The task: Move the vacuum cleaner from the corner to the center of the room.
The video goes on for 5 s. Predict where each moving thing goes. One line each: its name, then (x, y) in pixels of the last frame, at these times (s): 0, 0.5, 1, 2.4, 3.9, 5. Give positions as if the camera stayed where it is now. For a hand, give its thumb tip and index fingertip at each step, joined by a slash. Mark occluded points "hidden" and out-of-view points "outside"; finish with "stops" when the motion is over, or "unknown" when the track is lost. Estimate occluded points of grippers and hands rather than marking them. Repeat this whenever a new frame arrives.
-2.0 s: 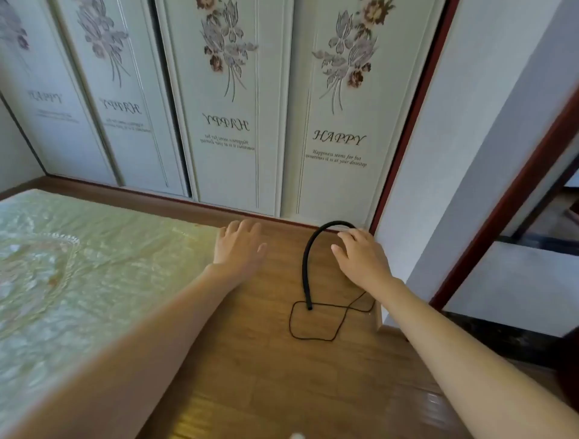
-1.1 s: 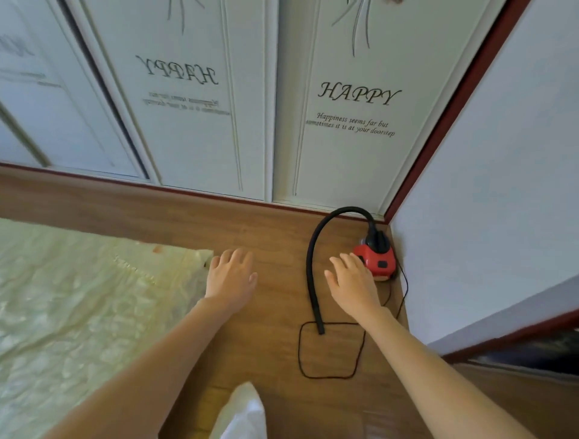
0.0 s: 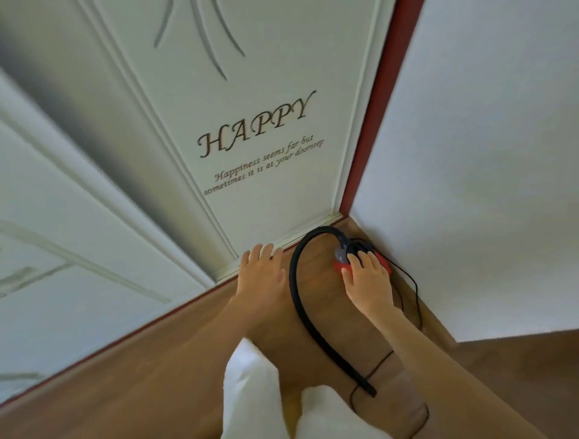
black vacuum hose: (303, 317) (303, 317) (303, 317) (319, 353) (332, 319) (314, 305)
black power cord with plug: (417, 299) (417, 299) (417, 299) (417, 299) (426, 326) (388, 242)
left hand: (280, 267)/(277, 249) (311, 224)/(319, 213) (361, 264)/(373, 258) (384, 349)/(405, 357) (379, 322)/(389, 326) (355, 253)/(367, 249)
right hand: (344, 268)/(351, 254) (356, 262)/(369, 258) (383, 311)/(397, 316) (351, 363)/(350, 378) (394, 329)/(393, 335) (366, 288)/(373, 292)

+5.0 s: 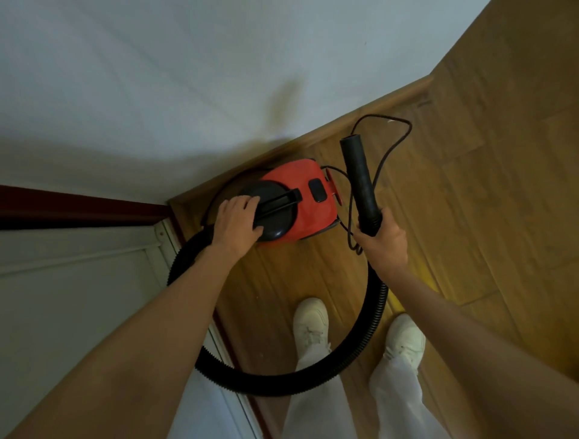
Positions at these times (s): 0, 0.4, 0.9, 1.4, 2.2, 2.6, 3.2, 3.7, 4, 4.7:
red and black vacuum cleaner: (285, 204) (289, 204) (302, 254) outside hidden hidden hidden hidden hidden hidden
black vacuum hose: (362, 333) (373, 335) outside hidden hidden hidden hidden hidden hidden hidden
black power cord with plug: (351, 222) (351, 212) (413, 214) outside hidden hidden hidden hidden hidden hidden
left hand: (263, 225)/(255, 195) (276, 213)/(269, 207) (297, 299)/(293, 301) unknown
right hand: (356, 231)/(366, 215) (367, 228)/(375, 216) (489, 294)/(506, 276) unknown

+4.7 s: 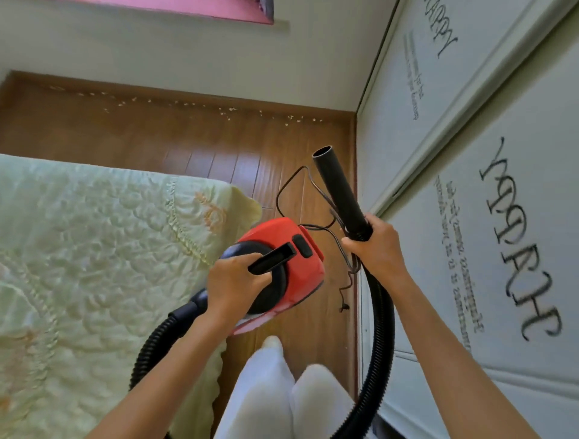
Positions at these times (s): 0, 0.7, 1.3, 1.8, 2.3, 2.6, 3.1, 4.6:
red and black vacuum cleaner: (271, 272) (257, 123) (193, 42) (120, 29) (28, 29) outside outside outside
black vacuum hose: (384, 321) (339, 71) outside outside outside outside outside outside
black power cord with plug: (327, 228) (296, 77) outside outside outside outside outside (23, 82)
left hand: (265, 267)/(266, 265) (254, 81)/(249, 87) outside/(182, 3) outside outside outside outside outside
right hand: (341, 239)/(347, 226) (307, 73)/(308, 62) outside outside outside outside outside (11, 79)/(18, 79)

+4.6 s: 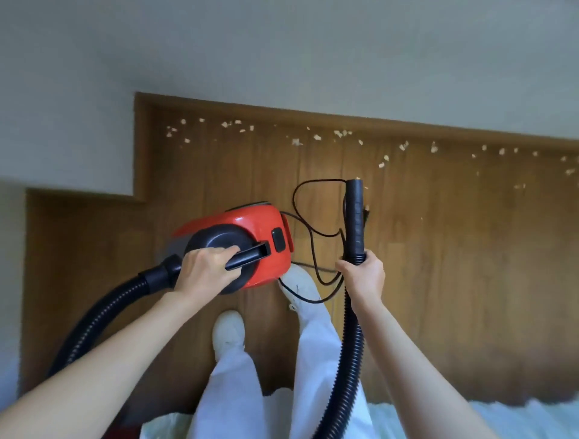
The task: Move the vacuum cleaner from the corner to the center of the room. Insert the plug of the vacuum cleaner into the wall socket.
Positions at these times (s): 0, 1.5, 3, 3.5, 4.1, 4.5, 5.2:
red and black vacuum cleaner: (237, 247) (272, 250) (264, 243) stops
black vacuum hose: (353, 339) (312, 354) (312, 336) stops
black power cord with plug: (326, 235) (343, 293) (387, 268) (387, 268) (368, 244) (442, 296) hidden
left hand: (233, 265)/(232, 266) (262, 265)/(268, 252) (338, 298)/(349, 286) (340, 253)/(348, 243) (344, 233)/(349, 222) (358, 259)/(365, 243) outside
right hand: (338, 262)/(348, 256) (353, 279)/(363, 278) (382, 319)/(397, 319) (364, 250)/(377, 244) (364, 248)/(370, 247) (409, 303)/(409, 304) unknown

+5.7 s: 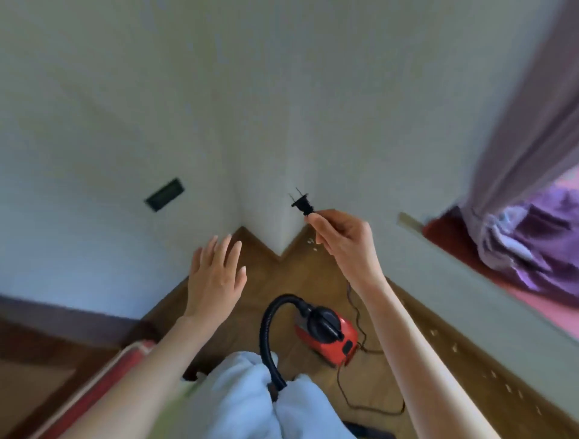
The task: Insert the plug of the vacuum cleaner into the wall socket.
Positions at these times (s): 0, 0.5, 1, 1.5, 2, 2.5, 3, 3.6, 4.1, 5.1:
black power cord with plug: (306, 207) (143, 203) (153, 197) (155, 199) (160, 202) (159, 201) (156, 200) (153, 198) (150, 197) (146, 196)
left hand: (239, 268)/(232, 245) (152, 254)/(132, 234) (147, 216)/(121, 193) (141, 205)/(122, 191) (135, 203)/(120, 190) (136, 203)/(121, 190) stops
right hand: (313, 215)/(306, 222) (175, 207)/(174, 216) (178, 204)/(178, 211) (175, 205)/(174, 211) (176, 203)/(174, 209) (176, 203)/(173, 208) (170, 202)/(168, 208) (172, 202)/(170, 211) (170, 199)/(169, 208) (169, 198)/(165, 204)

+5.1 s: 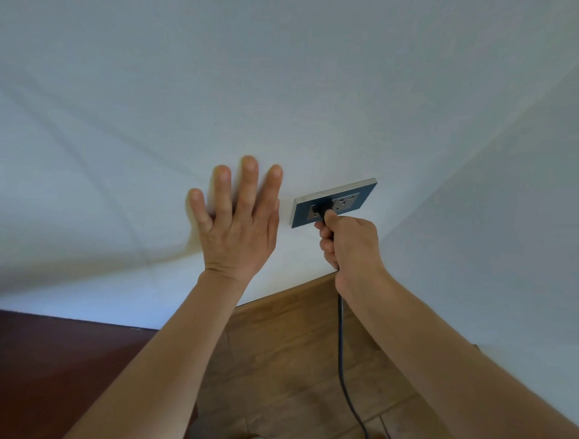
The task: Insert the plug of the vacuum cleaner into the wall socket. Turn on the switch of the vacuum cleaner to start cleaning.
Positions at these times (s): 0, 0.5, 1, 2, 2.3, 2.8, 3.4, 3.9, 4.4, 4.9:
black power cord with plug: (325, 208) (329, 215) (264, 367) stops
left hand: (272, 197)/(270, 169) (265, 204)/(268, 164) (333, 431)/(328, 386) outside outside outside outside outside outside outside
right hand: (328, 213)/(318, 224) (343, 227)/(326, 242) (406, 418)/(400, 396) outside outside outside outside outside outside outside

